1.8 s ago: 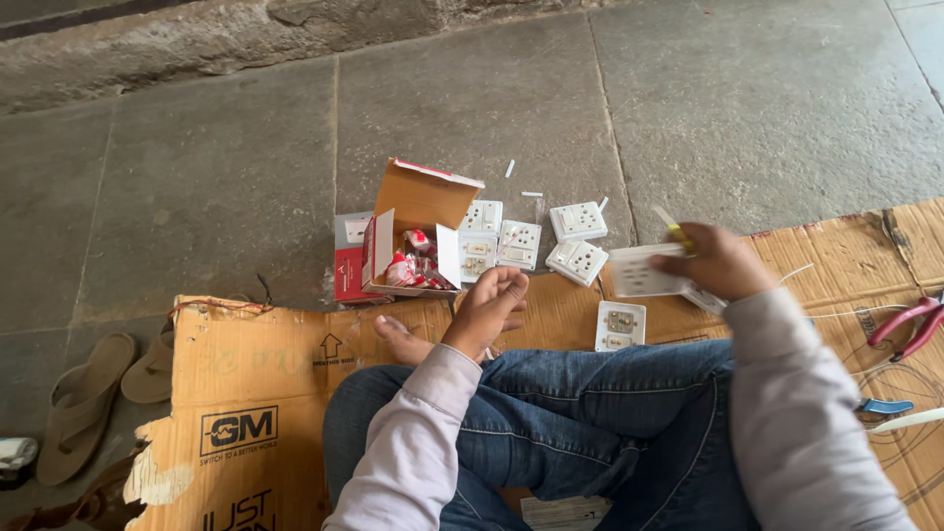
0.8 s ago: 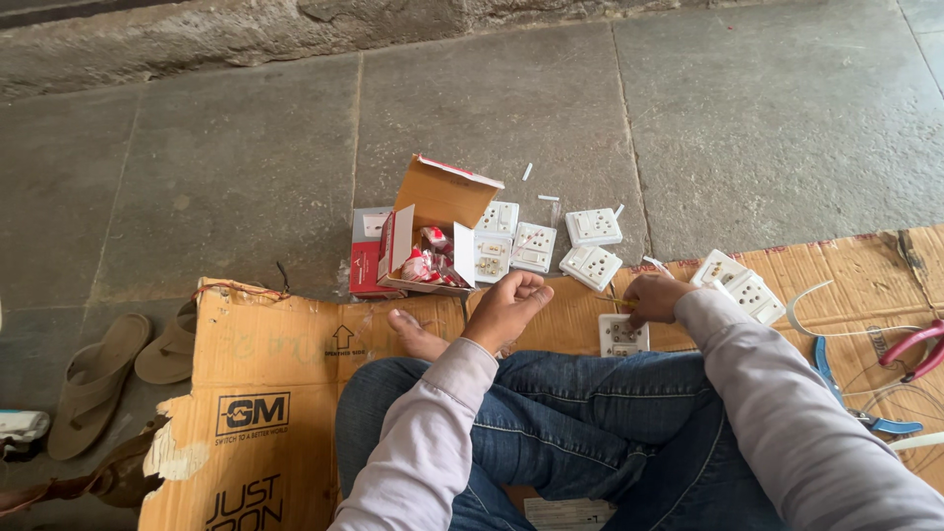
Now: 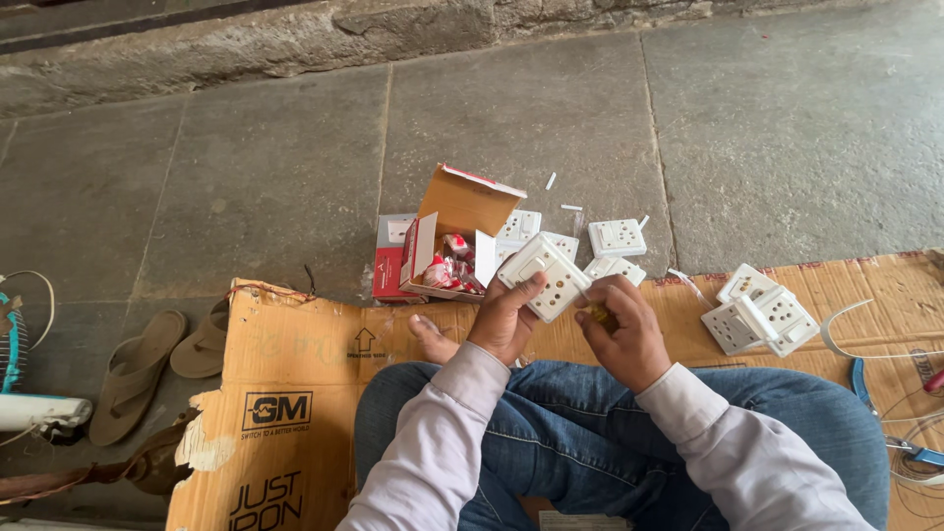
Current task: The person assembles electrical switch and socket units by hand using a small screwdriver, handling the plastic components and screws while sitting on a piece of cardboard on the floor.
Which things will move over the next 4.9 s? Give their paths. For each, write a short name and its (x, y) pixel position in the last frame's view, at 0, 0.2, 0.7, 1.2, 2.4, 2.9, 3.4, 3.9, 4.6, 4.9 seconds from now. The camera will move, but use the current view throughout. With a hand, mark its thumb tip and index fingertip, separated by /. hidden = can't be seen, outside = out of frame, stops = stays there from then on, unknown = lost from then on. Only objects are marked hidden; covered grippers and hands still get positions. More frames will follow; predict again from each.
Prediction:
small yellow screwdriver: (594, 310) (618, 290) (604, 295) (610, 297) (590, 295) (594, 305) (591, 296) (594, 303) stops
white switch and socket unit: (544, 276) (550, 291) (553, 295) (536, 284) stops
left hand: (540, 276)/(539, 252) (556, 290)/(551, 260) (561, 292)/(561, 265) (553, 288)/(546, 262) stops
right hand: (584, 314)/(590, 304) (590, 303)/(598, 292) (576, 313)/(589, 294) (604, 307)/(606, 290) (596, 308)/(597, 288) (586, 312)/(606, 296) (594, 303)/(598, 292) (586, 310)/(602, 300) (589, 308)/(600, 301) (584, 314)/(596, 299)

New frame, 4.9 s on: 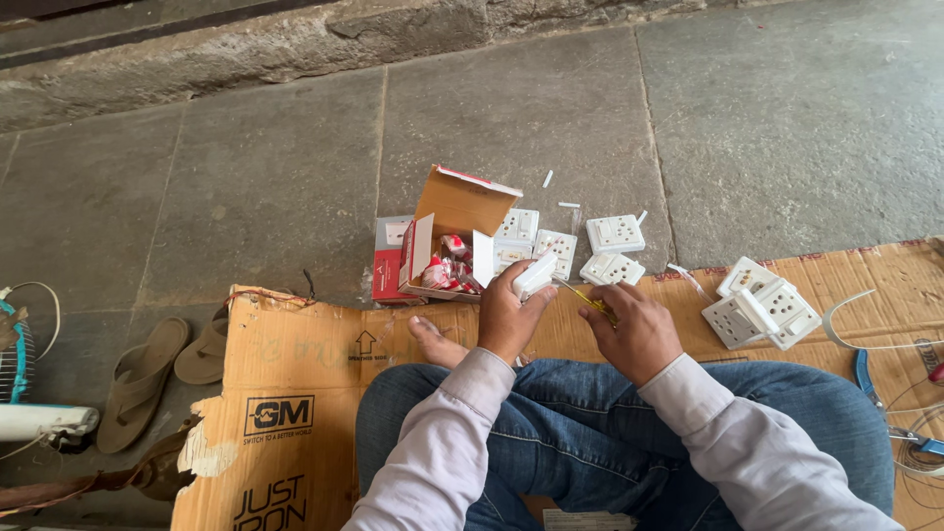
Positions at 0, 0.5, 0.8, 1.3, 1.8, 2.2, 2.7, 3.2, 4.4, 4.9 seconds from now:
small yellow screwdriver: (592, 302) (607, 275) (618, 268) (607, 280) (615, 275) (586, 312) (591, 313) (601, 318) (588, 315) (589, 311)
white switch and socket unit: (534, 276) (542, 287) (556, 289) (566, 290) (548, 291) (539, 287) (549, 282) stops
right hand: (583, 311)/(595, 296) (615, 286)/(604, 294) (623, 278)/(615, 282) (581, 302)/(594, 288) (601, 287)/(609, 273) (589, 322)/(587, 306) (590, 319)/(587, 304) (596, 320)/(593, 305) (593, 314)/(594, 306) (589, 319)/(599, 312)

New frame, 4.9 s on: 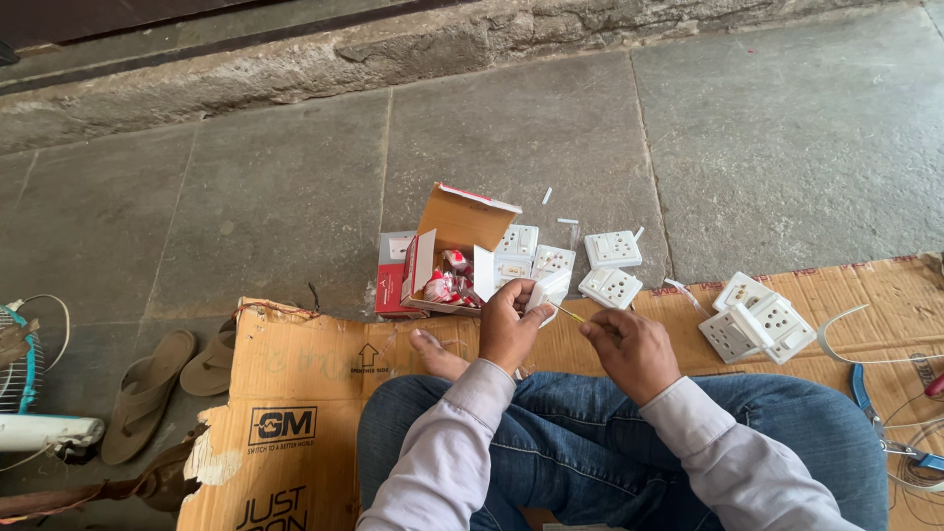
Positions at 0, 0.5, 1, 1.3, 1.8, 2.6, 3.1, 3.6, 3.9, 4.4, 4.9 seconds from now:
small yellow screwdriver: (586, 322) (588, 337) (586, 332) (583, 336) (583, 333) (600, 294) (617, 288) (604, 307) (604, 312) (598, 316) (601, 325)
white switch and socket unit: (550, 294) (552, 294) (551, 295) (551, 295) (551, 297) (562, 301) (535, 285) (534, 281) (536, 281) stops
left hand: (551, 306)/(541, 293) (554, 310)/(545, 294) (552, 309)/(544, 294) (553, 310)/(544, 297) (551, 313)/(542, 300) (573, 322)/(577, 285) (556, 307)/(552, 285) stops
right hand: (585, 329)/(595, 322) (591, 320)/(581, 333) (580, 333)/(587, 323) (584, 325)/(579, 338) (578, 337)/(582, 331) (588, 318)/(588, 299) (623, 308)/(617, 280) (616, 322)/(612, 310) (612, 324)/(608, 310) (597, 323)/(608, 320) (595, 328)/(609, 312)

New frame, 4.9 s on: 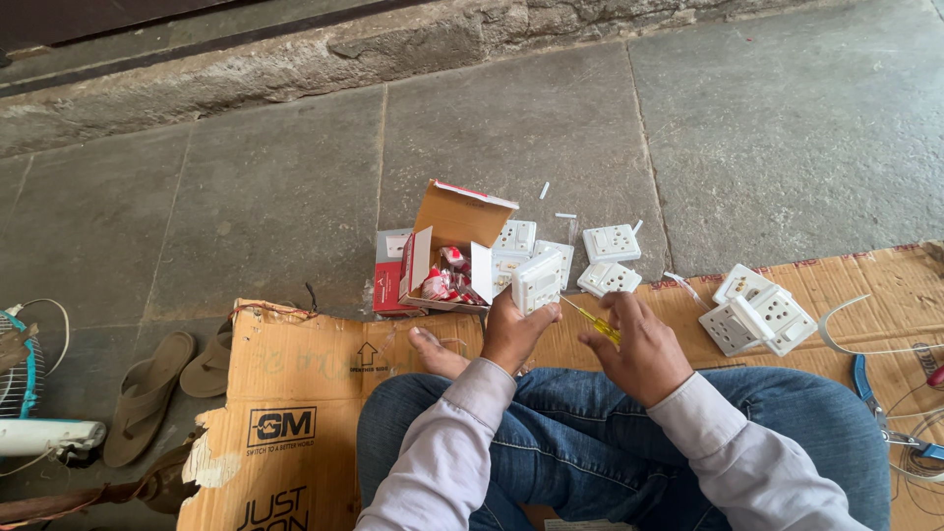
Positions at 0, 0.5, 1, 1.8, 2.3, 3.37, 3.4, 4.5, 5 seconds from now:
small yellow screwdriver: (597, 323) (589, 319) (590, 326) (589, 331) (591, 323) (580, 334) (580, 333) (577, 328) (588, 317)
left hand: (554, 304)/(552, 286) (555, 306)/(552, 284) (555, 309)/(553, 283) (555, 314)/(550, 283) (553, 310)/(546, 280) (549, 320)/(548, 297) (549, 321)/(548, 298) (544, 317)/(542, 288) (532, 304)/(517, 287)
right hand: (591, 326)/(605, 309) (591, 324)/(597, 321) (589, 327)/(590, 324) (585, 333)/(590, 321) (587, 335)/(598, 320) (580, 335)/(580, 339) (582, 333)/(578, 342) (580, 318)/(582, 314) (584, 322)/(585, 332)

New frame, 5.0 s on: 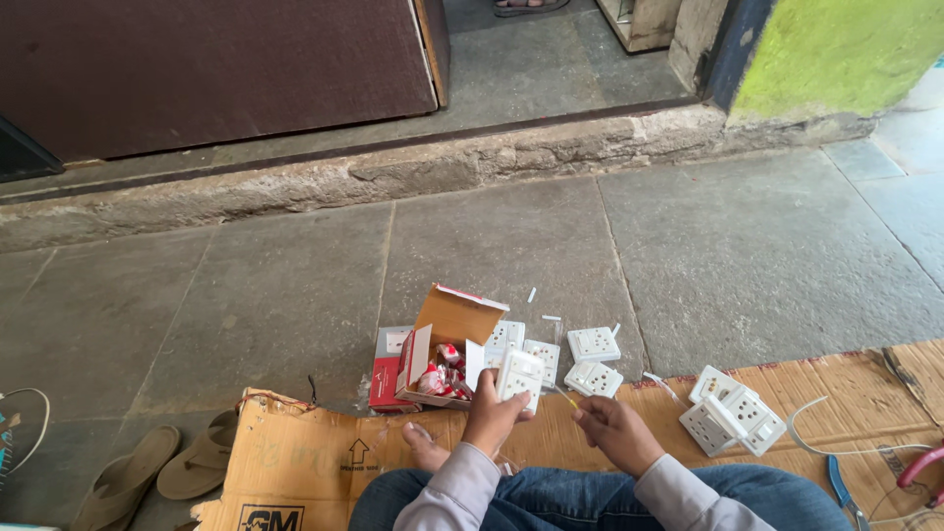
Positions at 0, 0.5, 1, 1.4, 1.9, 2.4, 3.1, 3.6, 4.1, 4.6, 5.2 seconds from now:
white switch and socket unit: (519, 379) (549, 374) (538, 385) stops
left hand: (525, 392)/(511, 375) (528, 380)/(532, 366) (539, 391)/(532, 365) (540, 391)/(533, 367) (542, 394)/(534, 371) (541, 395)/(536, 374) (542, 397)/(534, 377) stops
right hand: (575, 411)/(576, 422) (586, 403)/(592, 391) (579, 409)/(581, 396) (589, 410)/(582, 396) (590, 410)/(578, 402) (592, 411)/(579, 404) (579, 417)/(591, 398) stops

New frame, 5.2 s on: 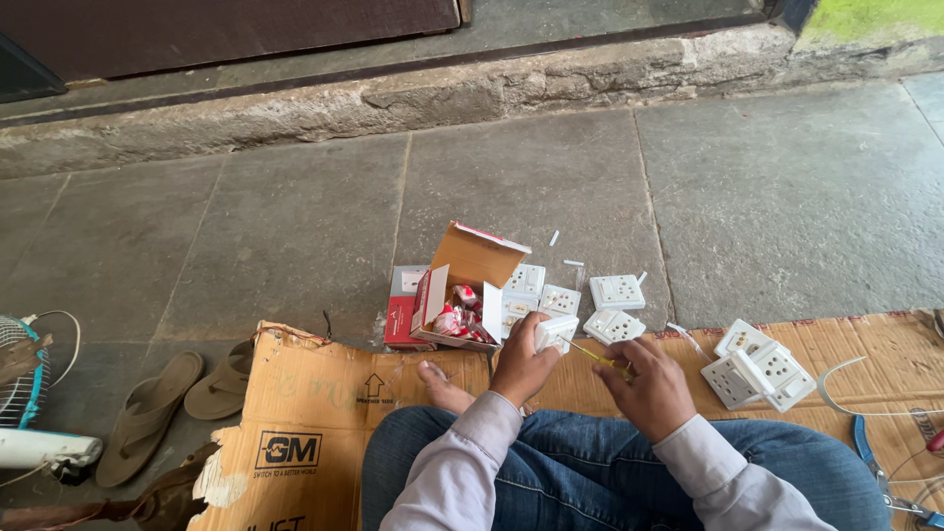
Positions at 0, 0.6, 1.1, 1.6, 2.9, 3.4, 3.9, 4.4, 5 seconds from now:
small yellow screwdriver: (600, 358) (601, 364) (596, 358) (600, 366) (593, 371) (617, 360) (686, 338) (607, 330) (604, 355)
white switch and socket unit: (556, 335) (558, 335) (558, 337) (559, 336) (561, 343) (591, 385) (698, 409) stops
white switch and socket unit: (614, 327) (614, 327) (614, 327) (614, 327) (614, 327) (614, 327) (614, 327) (601, 327) (547, 339)
left hand: (556, 346)/(546, 321) (559, 348)/(549, 326) (559, 350)/(550, 324) (557, 351)/(551, 326) (560, 356)/(555, 329) (585, 368)/(575, 351) (577, 386)/(559, 368) (572, 388)/(555, 371) (557, 336)/(556, 313)
right hand: (599, 363)/(610, 354) (594, 370)/(607, 351) (597, 362)/(610, 359) (590, 373)/(607, 356) (604, 364)/(592, 382) (608, 379)/(613, 359) (693, 351)/(691, 343) (610, 350)/(622, 324) (585, 366)/(598, 348)

